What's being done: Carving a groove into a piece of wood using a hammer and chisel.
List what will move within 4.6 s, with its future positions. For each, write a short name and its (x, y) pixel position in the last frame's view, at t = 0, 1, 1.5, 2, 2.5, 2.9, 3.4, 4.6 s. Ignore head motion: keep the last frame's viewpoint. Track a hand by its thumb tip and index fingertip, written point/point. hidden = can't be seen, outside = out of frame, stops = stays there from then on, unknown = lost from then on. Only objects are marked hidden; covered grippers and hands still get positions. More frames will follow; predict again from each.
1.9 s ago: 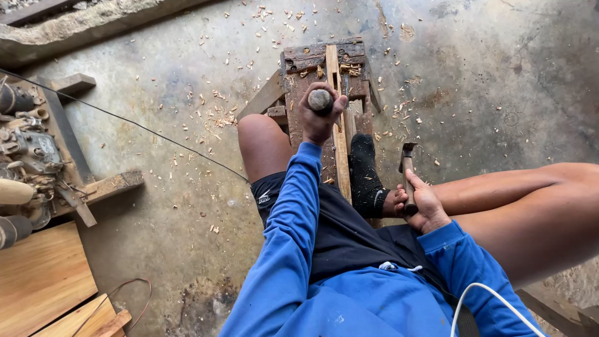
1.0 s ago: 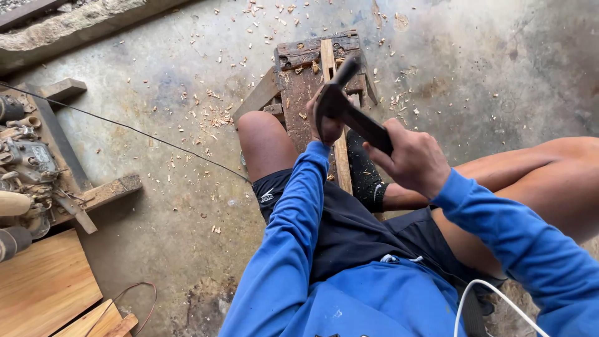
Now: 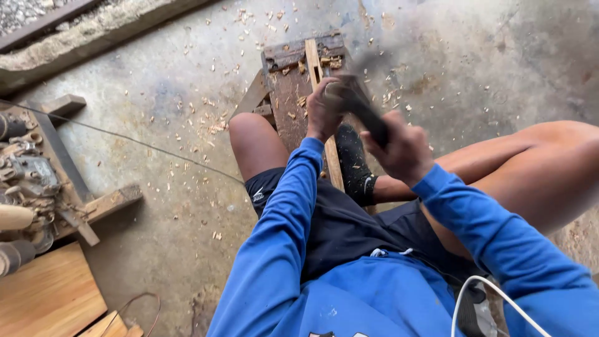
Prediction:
claw hammer: (360, 105) (381, 118) (337, 110) (341, 100) (378, 97) (407, 139) (410, 136) (413, 135)
wide chisel with black handle: (332, 93) (308, 87) (300, 73) (293, 59) (286, 45) (299, 103) (305, 117) (299, 133)
narrow chisel with wooden handle: (338, 109) (338, 109) (338, 109) (338, 109) (338, 109) (338, 109) (338, 109) (297, 82)
left hand: (348, 97)/(342, 84) (330, 85)/(319, 80) (337, 88)/(329, 84) (344, 91)/(336, 77) (304, 36)/(298, 35) (306, 129)/(313, 111) (298, 133)/(310, 127) (321, 85)/(303, 70)
right hand: (365, 135)/(384, 126) (377, 149)/(388, 152) (355, 140)/(375, 130) (356, 129)/(378, 121) (379, 130)/(396, 135) (404, 159)/(404, 176) (405, 156)/(403, 171) (404, 162)/(402, 173)

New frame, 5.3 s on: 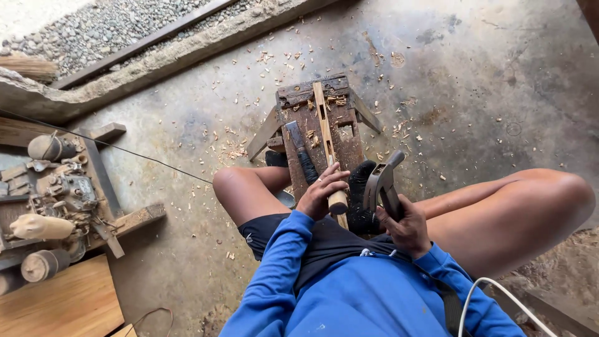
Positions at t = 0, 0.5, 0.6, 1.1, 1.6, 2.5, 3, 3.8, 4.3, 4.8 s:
claw hammer: (386, 189) (378, 273) (360, 220) (354, 210) (358, 242) (406, 188) (394, 174) (403, 174) (407, 175) (399, 176)
narrow chisel with wooden handle: (336, 192) (337, 190) (337, 189) (339, 183) (343, 190) (318, 109) (330, 122) (332, 113) (337, 95) (326, 95)
left hand: (342, 199)/(347, 186) (341, 197)/(346, 186) (340, 196)/(346, 185) (342, 195)/(351, 187) (345, 193)/(351, 185) (335, 119)/(331, 106) (339, 132)/(335, 116) (346, 110)/(338, 104) (341, 79)/(341, 91) (343, 88)/(332, 83)
right hand: (377, 210)/(384, 211) (373, 251)/(381, 232) (374, 231)/(373, 221) (370, 224)/(376, 207) (376, 232)/(381, 220) (398, 205)/(398, 209) (384, 190)/(389, 194) (393, 189)/(394, 200) (402, 188)/(398, 206) (394, 187)/(394, 201)

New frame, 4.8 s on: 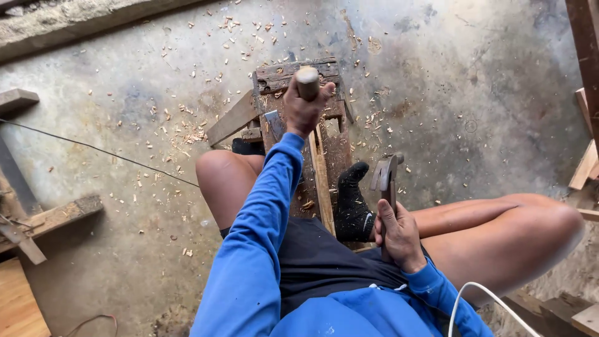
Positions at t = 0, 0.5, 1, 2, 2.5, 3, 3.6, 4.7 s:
claw hammer: (387, 190) (390, 181) (389, 176) (413, 11) (364, 27) (353, 78) (406, 199) (362, 130)
narrow chisel with wooden handle: (308, 87) (316, 89) (323, 80) (327, 78) (325, 82) (333, 88) (311, 145) (326, 131)
left hand: (331, 83)/(316, 74) (324, 64)/(328, 68) (325, 71)/(325, 62) (340, 81)/(328, 70) (338, 86)/(327, 77) (348, 93)/(339, 84) (335, 141)/(326, 136) (342, 132)/(338, 123)
right hand: (383, 202)/(380, 216) (390, 191)/(380, 206) (390, 185)/(381, 199) (393, 19)/(409, 37) (372, 53)/(396, 57) (361, 104)/(377, 105) (395, 213)/(398, 223) (368, 164)/(385, 152)

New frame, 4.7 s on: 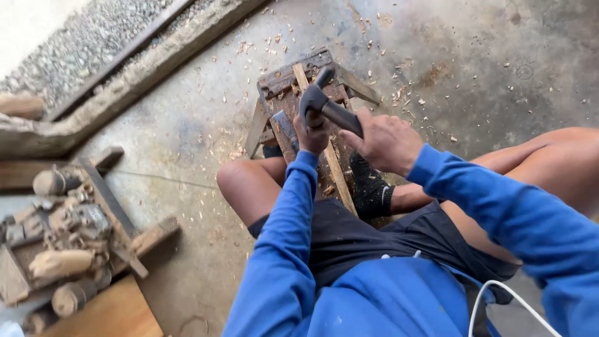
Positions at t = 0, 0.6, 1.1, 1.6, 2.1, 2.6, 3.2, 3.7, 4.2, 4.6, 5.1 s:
claw hammer: (332, 110) (388, 167) (385, 166) (387, 170) (376, 185) (362, 255) (356, 219) (365, 265) (359, 214) (358, 223) (358, 206)
narrow chisel with wooden handle: (314, 121) (331, 176) (285, 160) (297, 161) (330, 185) (331, 195) (338, 196) (338, 185) (344, 189) (345, 189) (304, 113)
left hand: (330, 118)/(323, 111) (347, 163)/(340, 162) (319, 157)/(309, 154) (312, 156)/(295, 149) (352, 180)/(335, 168) (343, 185)/(342, 179) (345, 187)/(347, 181) (345, 178)/(345, 172) (351, 177)/(350, 172) (349, 176)/(348, 171) (327, 122)/(316, 113)
right hand: (343, 140)/(362, 125) (387, 185)/(390, 196) (383, 182)/(389, 194) (385, 184)/(390, 196) (378, 210)/(383, 202) (378, 249)/(369, 235) (381, 228)/(380, 210) (383, 242)/(379, 234) (383, 226)/(385, 206) (383, 228)/(383, 211) (367, 220)/(376, 206)

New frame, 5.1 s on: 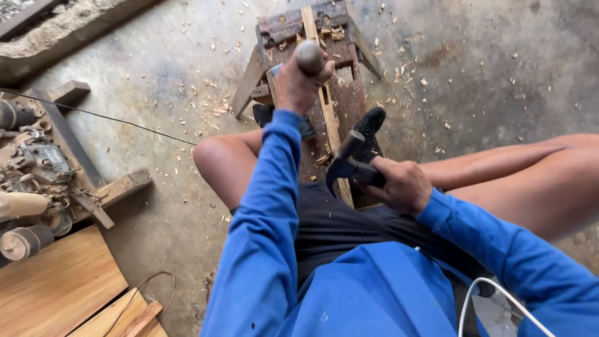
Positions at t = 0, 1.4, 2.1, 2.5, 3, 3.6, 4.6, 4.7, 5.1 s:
claw hammer: (356, 170) (371, 241) (374, 235) (361, 166) (363, 156) (398, 142) (384, 124) (386, 100) (393, 61)
narrow chisel with wooden handle: (310, 60) (345, 149) (345, 152) (345, 144) (339, 104) (308, 59) (320, 55) (330, 48) (333, 51)
left hand: (335, 73)/(323, 62) (353, 136)/(350, 130) (349, 136)/(350, 130) (344, 135)/(350, 128) (337, 96)/(334, 84) (332, 71)/(321, 60) (339, 69)/(328, 54) (346, 64)/(334, 38) (347, 74)/(339, 36)
right hand: (363, 185)/(375, 172) (374, 208)/(376, 195) (377, 200)/(377, 192) (378, 193)/(383, 184) (372, 174)/(383, 160) (390, 160)/(405, 160) (376, 145)/(390, 142) (375, 126)/(385, 121) (373, 89)/(398, 66)

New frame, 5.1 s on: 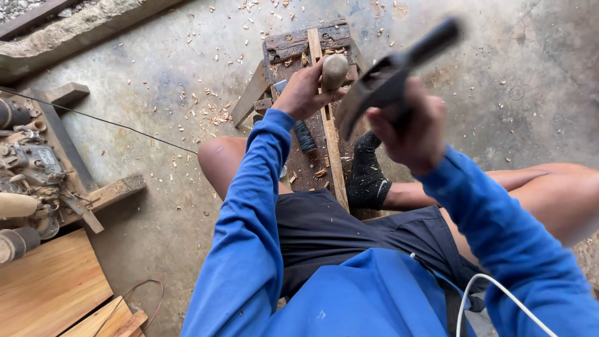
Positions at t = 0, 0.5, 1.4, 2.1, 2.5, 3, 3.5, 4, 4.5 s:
claw hammer: (391, 86) (392, 112) (396, 139) (393, 140) (393, 144) (444, 152) outside (463, 178) (433, 63)
narrow chisel with wooden handle: (333, 73) (335, 73) (307, 31) (322, 49) (303, 57) (242, 57) (219, 72) (189, 108) (148, 216)
left hand: (346, 94)/(339, 59) (347, 97)/(337, 68) (322, 16)/(311, 24) (338, 74)/(320, 49) (306, 74)/(305, 60) (225, 30)/(213, 30) (199, 77)/(167, 61) (174, 122)/(148, 116) (132, 234)/(115, 234)
right hand: (372, 110)/(395, 90) (374, 119)/(386, 106) (392, 149)/(385, 163) (391, 150)/(381, 166) (388, 153)/(378, 169) (439, 166)/(422, 177) outside (459, 194)/(468, 180) (450, 72)/(458, 72)

